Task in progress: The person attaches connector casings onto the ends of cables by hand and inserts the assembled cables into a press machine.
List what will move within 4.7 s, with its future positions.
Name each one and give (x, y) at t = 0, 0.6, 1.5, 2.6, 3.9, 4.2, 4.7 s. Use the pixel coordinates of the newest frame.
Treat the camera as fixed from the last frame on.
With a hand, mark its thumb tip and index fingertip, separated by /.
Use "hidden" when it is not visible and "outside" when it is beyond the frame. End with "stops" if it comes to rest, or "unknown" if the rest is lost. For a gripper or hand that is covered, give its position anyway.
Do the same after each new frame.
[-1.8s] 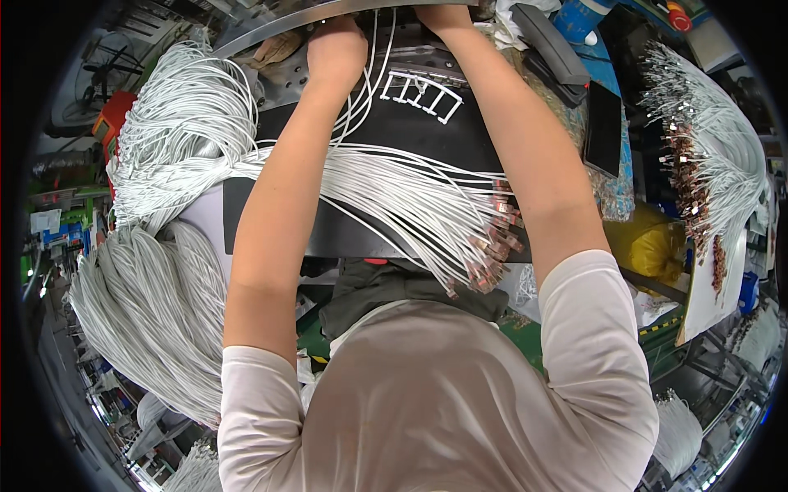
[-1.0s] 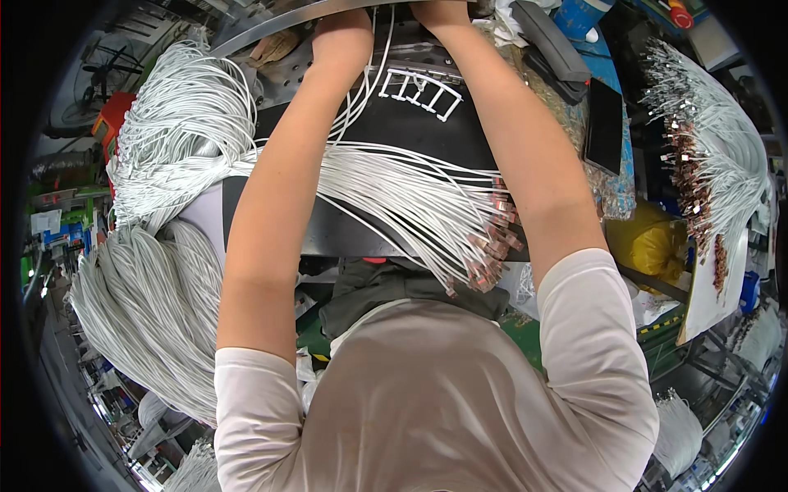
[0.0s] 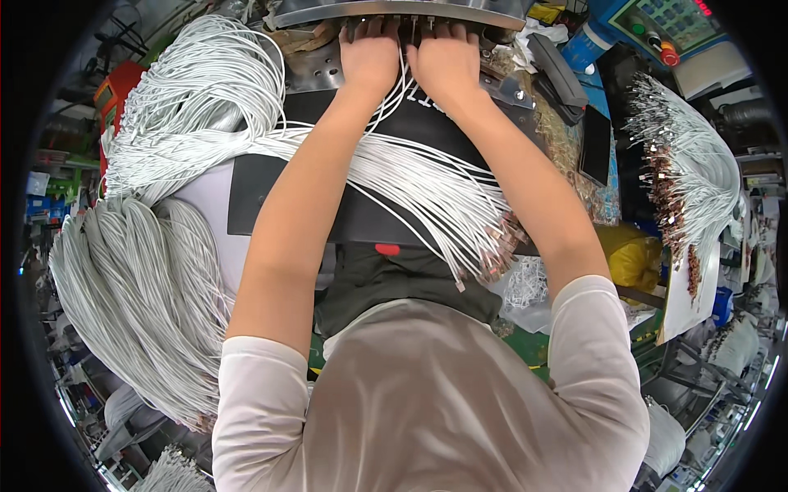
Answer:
white plastic runner frame: (425, 98) (425, 98) (425, 98) (425, 98) (557, 288) hidden hidden
set of four white cables: hidden hidden hidden hidden hidden (363, 75) (442, 109)
left hand: (391, 43)/(392, 19) (392, 44)/(391, 18) (369, 161)/(373, 150) (293, 254)/(301, 255) (302, 138)/(309, 125) (284, 91)/(278, 106) (402, 127)/(395, 112)
right hand: (416, 47)/(422, 30) (410, 50)/(415, 40) (526, 104)/(527, 83) (495, 289)/(497, 263) (567, 283)/(561, 285) (565, 299)/(561, 299) (505, 138)/(498, 108)

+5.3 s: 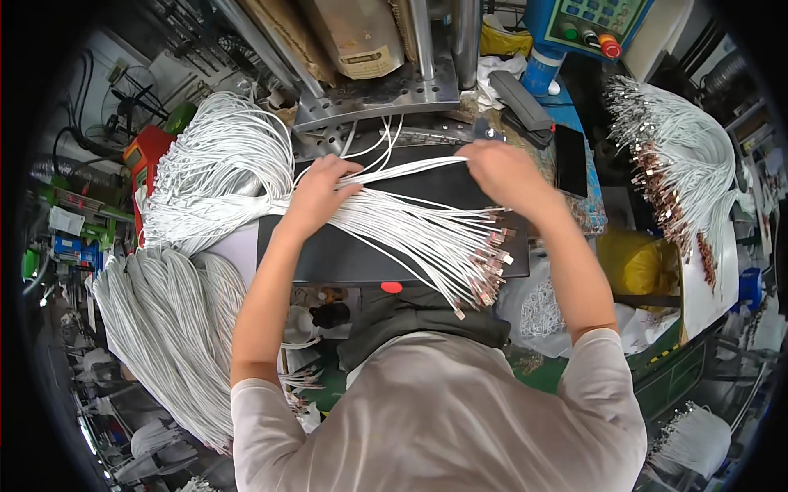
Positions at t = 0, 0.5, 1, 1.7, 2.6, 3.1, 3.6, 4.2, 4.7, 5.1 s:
metal jig bar: (428, 134) (428, 134) (428, 134) (423, 140) (438, 148) (441, 144) (434, 158) (435, 160) (434, 167) (434, 167)
set of four white cables: (379, 141) (379, 141) (379, 141) (379, 141) (379, 141) (379, 141) (379, 141) (379, 141) (382, 134) (377, 118)
set of four white cables: (406, 169) (403, 158) (385, 270) (409, 214) (416, 218) (414, 217) (418, 218) (414, 219) (419, 224) (419, 224)
left hand: (355, 188)/(355, 175) (350, 170)/(342, 167) (425, 235)/(430, 253) (428, 165)/(434, 167) (434, 176)/(432, 182) (431, 172)/(430, 182) (437, 173)/(432, 187) (419, 168)/(418, 183) (378, 109)/(373, 115) (394, 124)/(392, 140)
right hand: (474, 167)/(463, 158) (464, 170)/(458, 160) (440, 209)/(436, 200) (452, 164)/(450, 140) (453, 161)/(447, 155) (449, 163)/(454, 153) (448, 180)/(449, 165) (450, 180)/(448, 169) (434, 103)/(435, 92) (413, 68)/(418, 60)

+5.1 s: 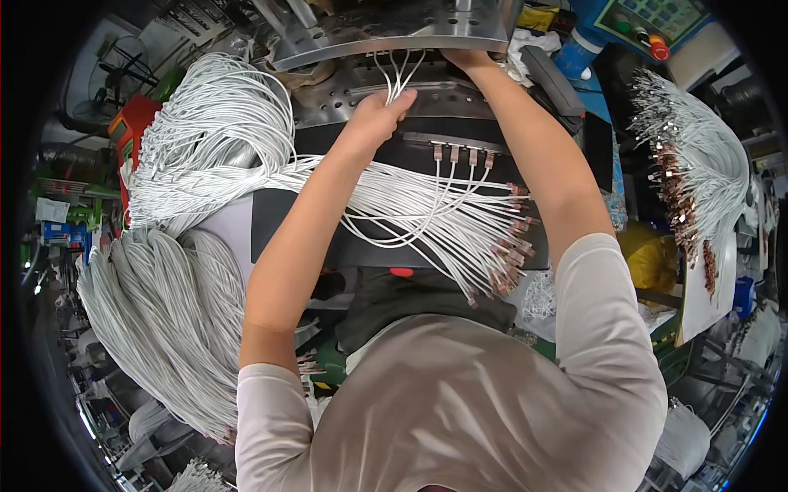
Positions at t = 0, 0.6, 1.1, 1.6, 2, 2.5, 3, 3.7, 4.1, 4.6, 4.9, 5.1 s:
metal jig bar: (453, 141) (453, 141) (416, 99) hidden hidden hidden hidden hidden hidden hidden hidden hidden
metal jig bar: hidden (426, 108) (439, 108) (452, 109) stops
set of four white cables: (437, 207) (437, 207) (412, 154) (395, 123) (397, 121) (399, 120) (402, 115) stops
left hand: (414, 91)/(409, 108) (343, 187)/(341, 183) (435, 172)/(424, 173) (428, 68)/(410, 82) (385, 73)/(379, 50) (391, 72)/(382, 46) (385, 71)/(386, 46) (376, 178)/(370, 155) (413, 295)/(423, 289) (319, 268)/(329, 272) (319, 273)/(327, 275) (320, 277)/(326, 275)
right hand: (433, 31)/(438, 24) (465, 111)/(470, 98) (459, 102)/(461, 93) (434, 29)/(436, 23) (406, 75)/(414, 43) (402, 77)/(411, 48) (422, 70)/(423, 56) (413, 77)/(416, 74) (445, 82)/(448, 65) (500, 288)/(505, 274) (502, 292)/(512, 260) (501, 300)/(512, 269)

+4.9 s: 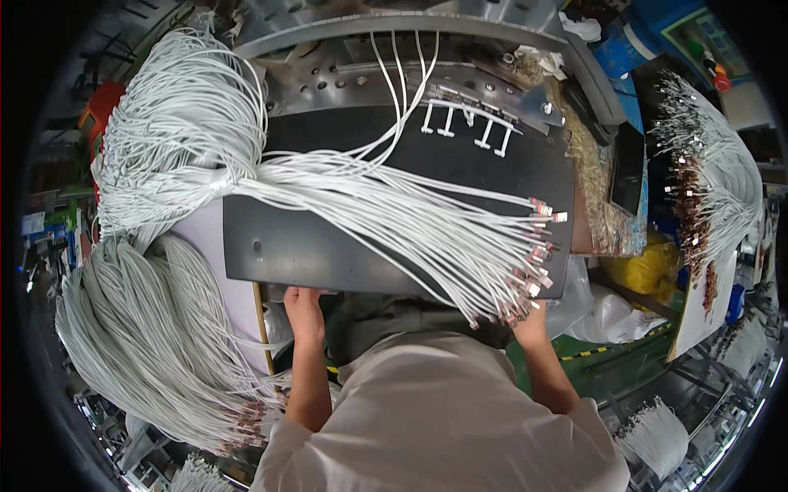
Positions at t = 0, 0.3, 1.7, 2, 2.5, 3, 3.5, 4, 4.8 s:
metal jig bar: (470, 100) (470, 100) (470, 100) (470, 100) (470, 100) (470, 100) (470, 100) (471, 102) (447, 101)
set of four white cables: hidden hidden (398, 156) (383, 110) (433, 132) (443, 168) (437, 207) (417, 169) (426, 184)
left hand: (303, 275)/(312, 277) (304, 279)/(311, 277) (306, 145)/(311, 132) (304, 133)/(293, 124) (371, 149)/(364, 135) (425, 147)/(410, 153) (457, 211)/(462, 222) (442, 108)/(452, 113) (468, 145)/(465, 152)
right hand: (503, 302)/(517, 268) (501, 307)/(514, 273) (571, 292)/(569, 289) (586, 286)/(589, 280) (511, 147)/(514, 123) (479, 172)/(477, 142) (497, 132)/(489, 111) (506, 127)/(497, 92) (480, 120)/(466, 113)

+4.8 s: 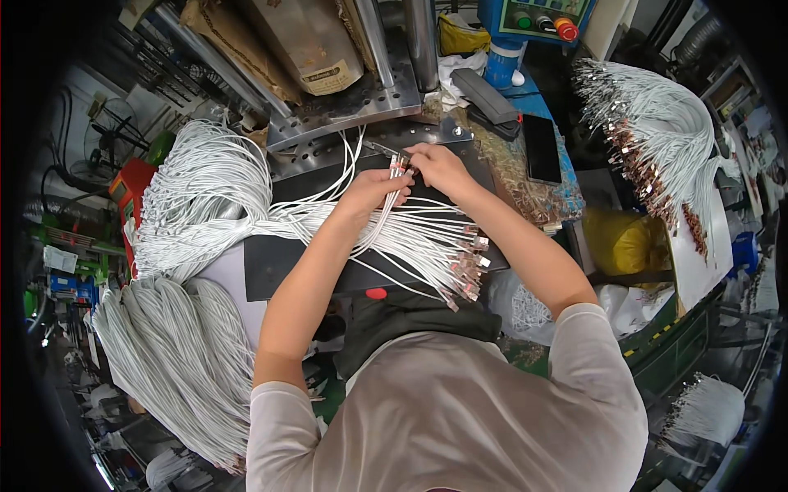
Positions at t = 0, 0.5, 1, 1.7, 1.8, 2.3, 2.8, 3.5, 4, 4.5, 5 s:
metal jig bar: hidden hidden hidden hidden hidden hidden hidden (354, 124) (383, 141) stops
metal jig bar: (392, 151) (392, 153) (407, 150) (401, 157) (408, 154) (400, 165) (404, 172) (404, 172) (389, 166) hidden hidden
white plastic runner frame: hidden hidden hidden hidden hidden hidden hidden (362, 134) (394, 157) stops
set of four white cables: (350, 157) (350, 157) (350, 157) (350, 157) (350, 157) (350, 157) (342, 147) (215, 206) hidden hidden hidden
set of four white cables: (385, 212) (386, 212) (382, 212) (388, 214) (385, 211) (390, 220) (392, 228) (392, 228) (394, 196) (368, 121) (357, 160)
left hand: (408, 176)/(410, 183) (401, 177)/(402, 184) (388, 172)/(389, 180) (390, 174)/(389, 184) (381, 173)/(381, 183) (385, 183)/(379, 193) (353, 127)/(363, 137) (182, 206)/(193, 226) (403, 222)/(401, 211) (369, 132)/(360, 133) (343, 122)/(334, 97)
right hand: (415, 157)/(408, 156) (413, 167)/(413, 154) (410, 168)/(416, 156) (413, 176)/(419, 164) (414, 171)/(420, 158) (414, 183)/(416, 170) (379, 86)/(382, 76) (376, 115)/(385, 102) (429, 166)/(424, 153) (370, 68)/(376, 59) (353, 127)/(358, 107)

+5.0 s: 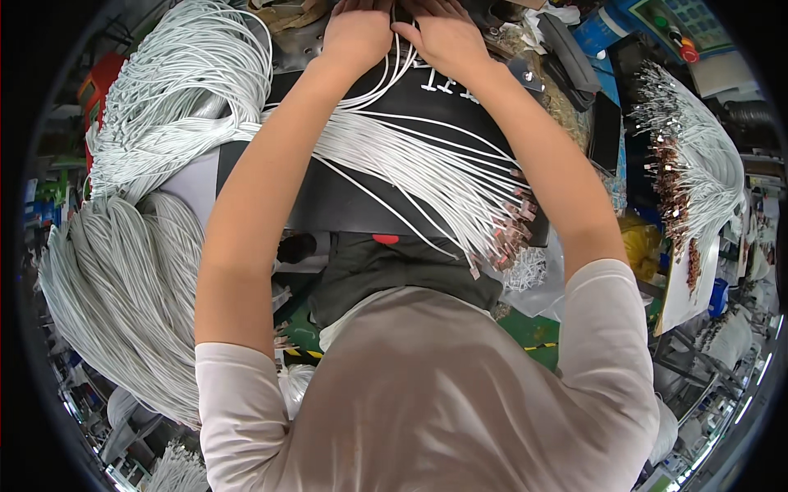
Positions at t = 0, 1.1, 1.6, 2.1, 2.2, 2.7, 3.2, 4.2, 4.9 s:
white plastic runner frame: (449, 86) (449, 86) (449, 86) (449, 86) (449, 86) (555, 153) hidden hidden hidden
set of four white cables: hidden hidden hidden hidden hidden hidden (372, 119) (410, 95) (410, 198)
left hand: (385, 20)/outside (287, 226)/(298, 233) (302, 237)/(308, 234) (347, 245)/(360, 248) (381, 260)/(369, 235) (387, 152)/(394, 101) (288, 109)/(285, 103) (339, 106)/(333, 106) (449, 170)/(454, 185)
right hand: (402, 27)/(412, 8) (486, 256)/(494, 239) (492, 267)/(501, 246) (528, 248)/(525, 250) (568, 210)/(558, 228) (594, 158)/(576, 149) (538, 251)/(535, 250) (491, 119)/(478, 105) (467, 152)/(462, 140)

